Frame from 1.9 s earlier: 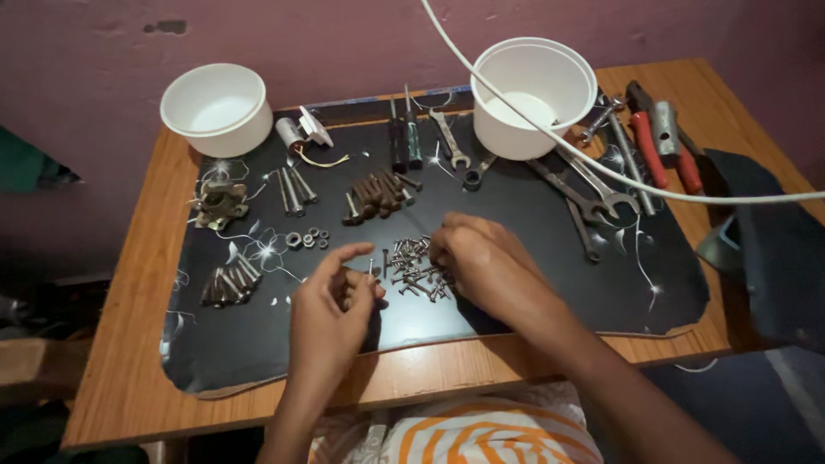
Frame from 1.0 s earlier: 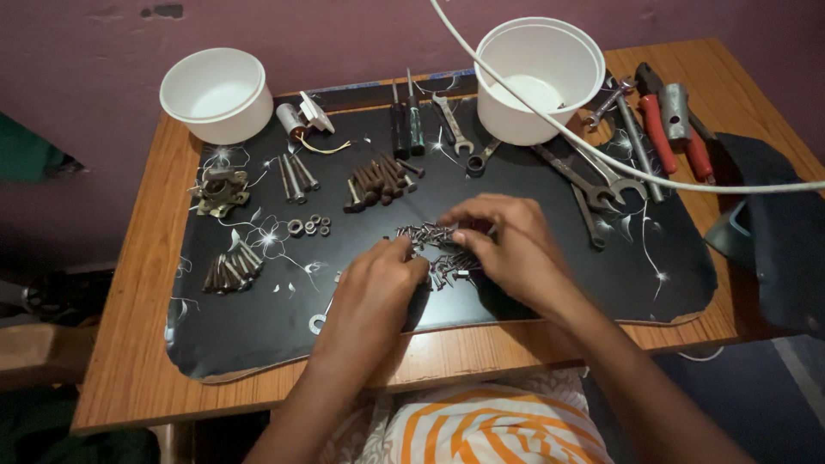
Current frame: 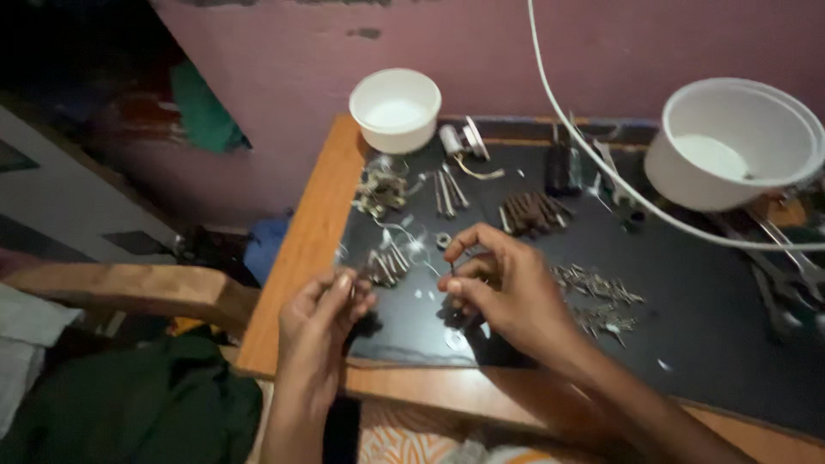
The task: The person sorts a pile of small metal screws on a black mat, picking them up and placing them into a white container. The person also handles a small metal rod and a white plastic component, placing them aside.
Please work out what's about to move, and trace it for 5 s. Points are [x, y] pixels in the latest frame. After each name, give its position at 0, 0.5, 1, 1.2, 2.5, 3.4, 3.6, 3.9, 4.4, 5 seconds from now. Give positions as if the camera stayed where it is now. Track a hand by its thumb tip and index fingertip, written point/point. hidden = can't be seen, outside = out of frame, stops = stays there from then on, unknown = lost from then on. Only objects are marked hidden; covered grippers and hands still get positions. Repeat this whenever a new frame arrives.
thin silver screw: [353, 286] [345, 274] [356, 274] [354, 272] [349, 239] hidden hidden hidden hidden hidden
thin dark screw: [452, 269] [390, 246] [380, 256] hidden hidden hidden hidden hidden hidden hidden
left hand: [343, 280]/[353, 277] [340, 275]/[342, 272] [353, 274]/[354, 272] [350, 273]/[351, 270] [350, 248]/[350, 231] [355, 250]/[355, 236] [356, 240]/[360, 227] [369, 224]/[368, 210] [386, 230]/[373, 229] [375, 215]/[373, 221]
right hand: [453, 284]/[450, 261] [399, 250]/[387, 216] [386, 262]/[384, 247] [424, 206]/[414, 200] [395, 228]/[390, 224] [518, 215]/[503, 209] [596, 218]/[584, 208] [597, 234]/[585, 231] [498, 243]/[483, 235] [481, 256]/[467, 249]

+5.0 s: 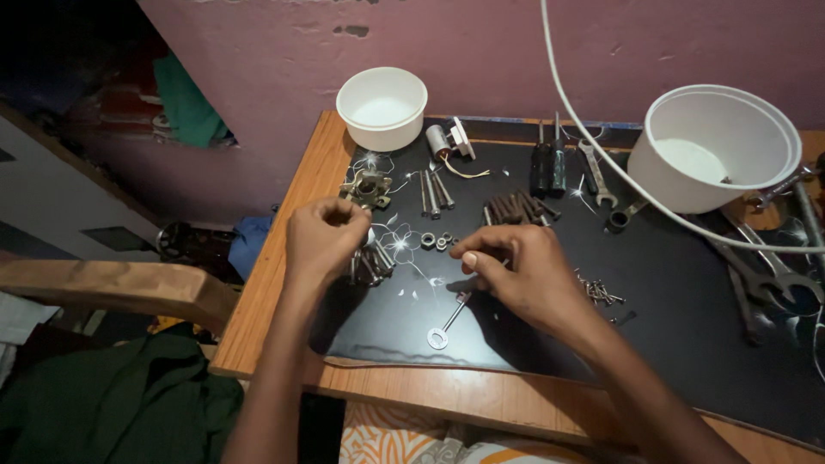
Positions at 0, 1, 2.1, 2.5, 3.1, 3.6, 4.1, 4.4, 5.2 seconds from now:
thin silver screw: hidden hidden hidden [380, 226] [417, 212] [366, 240] hidden hidden hidden
left hand: [362, 214]/[360, 220] [357, 248]/[349, 257] [345, 233]/[345, 225] [363, 224]/[371, 217] [411, 219]/[414, 219] [357, 244]/[365, 242] [339, 290]/[327, 259] [324, 291]/[315, 255] [337, 289]/[340, 266]
right hand: [468, 258]/[453, 250] [504, 270]/[491, 262] [570, 239]/[562, 234] [547, 240]/[541, 236] [445, 260]/[436, 237] [382, 261]/[387, 250] [384, 264]/[384, 251] [383, 266]/[380, 255] [515, 230]/[502, 213]

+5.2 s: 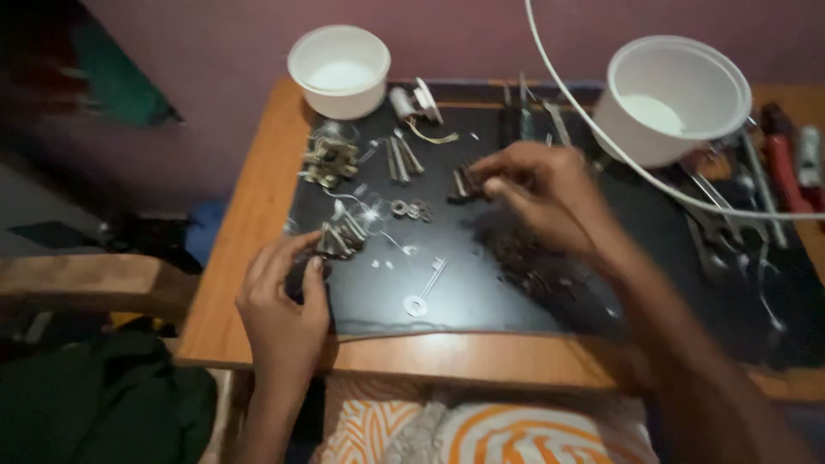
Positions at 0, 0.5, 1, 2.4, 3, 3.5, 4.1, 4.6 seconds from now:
left hand: [313, 263]/[314, 239] [526, 287]/[527, 267] [521, 263]/[523, 248] [498, 266]/[502, 243] [490, 246]/[491, 236] [361, 253]/[365, 243] [293, 247]/[290, 240] [316, 251]/[313, 242]
right hand: [492, 191]/[478, 175] [588, 281]/[585, 268] [599, 263]/[595, 251] [605, 247]/[601, 229] [609, 250]/[606, 240] [539, 246]/[535, 235] [354, 239]/[350, 230] [340, 237]/[334, 230]

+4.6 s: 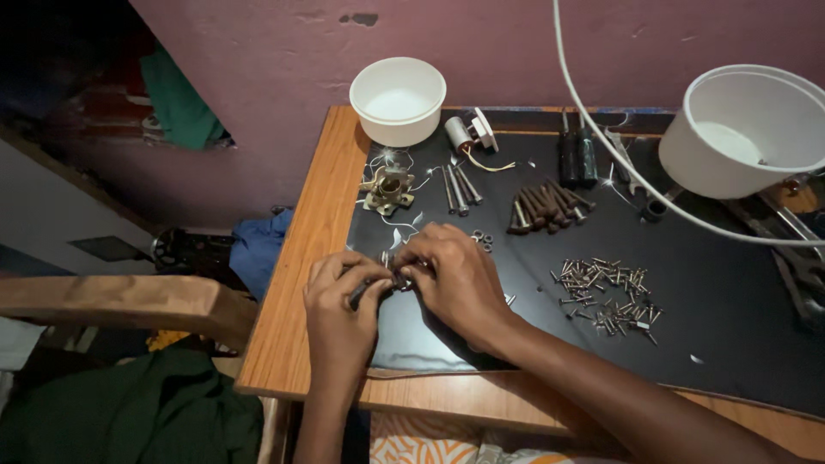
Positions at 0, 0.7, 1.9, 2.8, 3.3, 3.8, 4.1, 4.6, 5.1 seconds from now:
large white plastic tub: [745, 131] [745, 131] [656, 181] [716, 211] [663, 145] [540, 137] [541, 143] [651, 145] [755, 143]
handful of small metal screws: hidden hidden [755, 185] [664, 225] [630, 240] [668, 235] [703, 235] outside outside
long steel bolt: hidden hidden [702, 220] hidden hidden [648, 245] [679, 246] [821, 260] outside
left hand: [384, 283]/[382, 274] [424, 273]/[430, 256] [669, 236]/[635, 198] [681, 287]/[711, 195] [685, 257]/[619, 160] [566, 214]/[505, 172] [550, 209]/[507, 182] [633, 158]/[607, 172] [754, 148]/[699, 147]
right hand: [408, 269]/[403, 262] [702, 174]/[700, 151] [774, 274]/[770, 249] [649, 215]/[656, 180] [648, 214]/[627, 201] [677, 199]/[661, 184] [711, 199]/[690, 174] outside outside

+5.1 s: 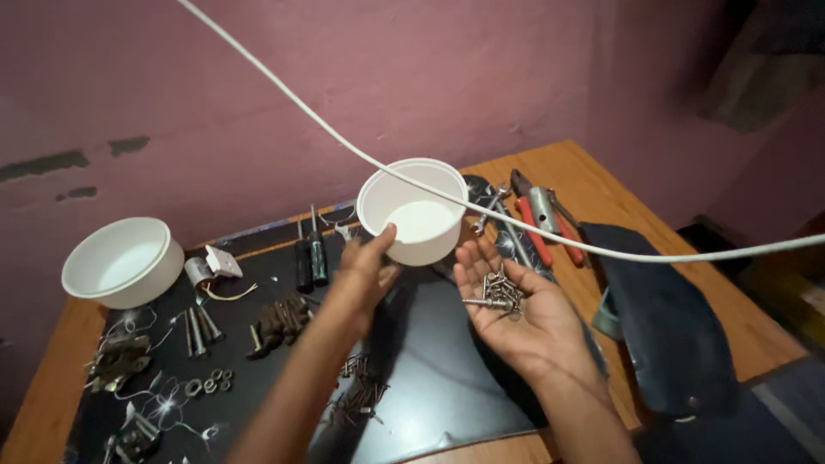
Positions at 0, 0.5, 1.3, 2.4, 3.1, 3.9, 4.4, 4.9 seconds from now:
handful of small metal screws: [501, 291] [324, 376] [203, 422] [178, 458] outside outside [267, 425] [306, 418]
left hand: [391, 223]/[380, 224] [308, 336]/[344, 310] [168, 384]/[212, 336] [147, 421]/[191, 371] outside [87, 453]/[142, 395] [235, 377]/[292, 354] [280, 376]/[323, 352]
right hand: [506, 264]/[483, 244] [321, 333]/[301, 318] [225, 415]/[208, 394] [233, 377]/[233, 367] [121, 441]/[103, 438] [196, 416]/[185, 403] [279, 403]/[270, 387] [324, 393]/[314, 375]

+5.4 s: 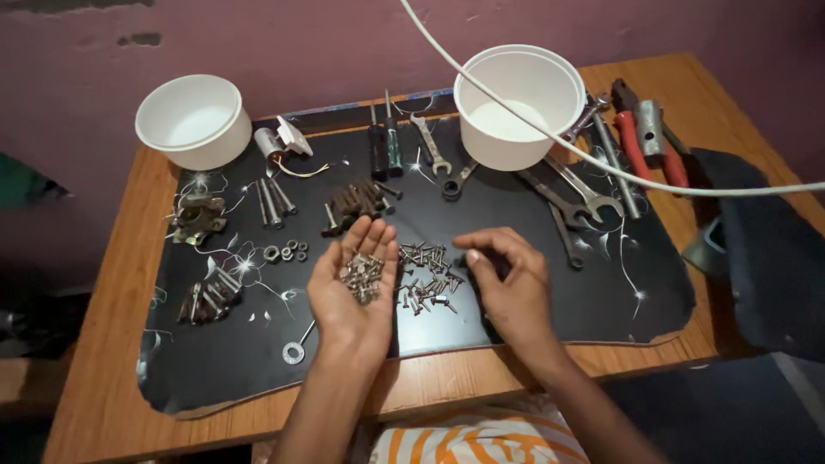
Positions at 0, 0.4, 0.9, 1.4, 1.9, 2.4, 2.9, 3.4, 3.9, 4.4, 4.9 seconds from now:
pile of small metal screws: [428, 276] [428, 276] [428, 276] [428, 276] [428, 276] [428, 276] [428, 276] [428, 276] [402, 272] [386, 277] [390, 272]
handful of small metal screws: [361, 277] [351, 262] [334, 268] [370, 268] [429, 264] [454, 253] [439, 246] hidden hidden hidden hidden
left hand: [333, 245]/[365, 224] [314, 235]/[348, 213] [291, 239]/[332, 211] [321, 236]/[374, 209] [352, 227]/[405, 194] [301, 257]/[331, 197] [298, 264]/[330, 209] [314, 257]/[347, 212] [364, 253]/[356, 213] [354, 276]/[352, 229] [347, 277]/[349, 238]
right hand: [471, 254]/[461, 244] [439, 301]/[445, 290] [435, 256]/[439, 254] [444, 225]/[426, 216] [459, 231]/[421, 220] [475, 212]/[450, 209] [458, 207]/[427, 214] [473, 177]/[447, 183] [417, 232]/[399, 209] [396, 240]/[380, 230] [419, 228]/[403, 215]

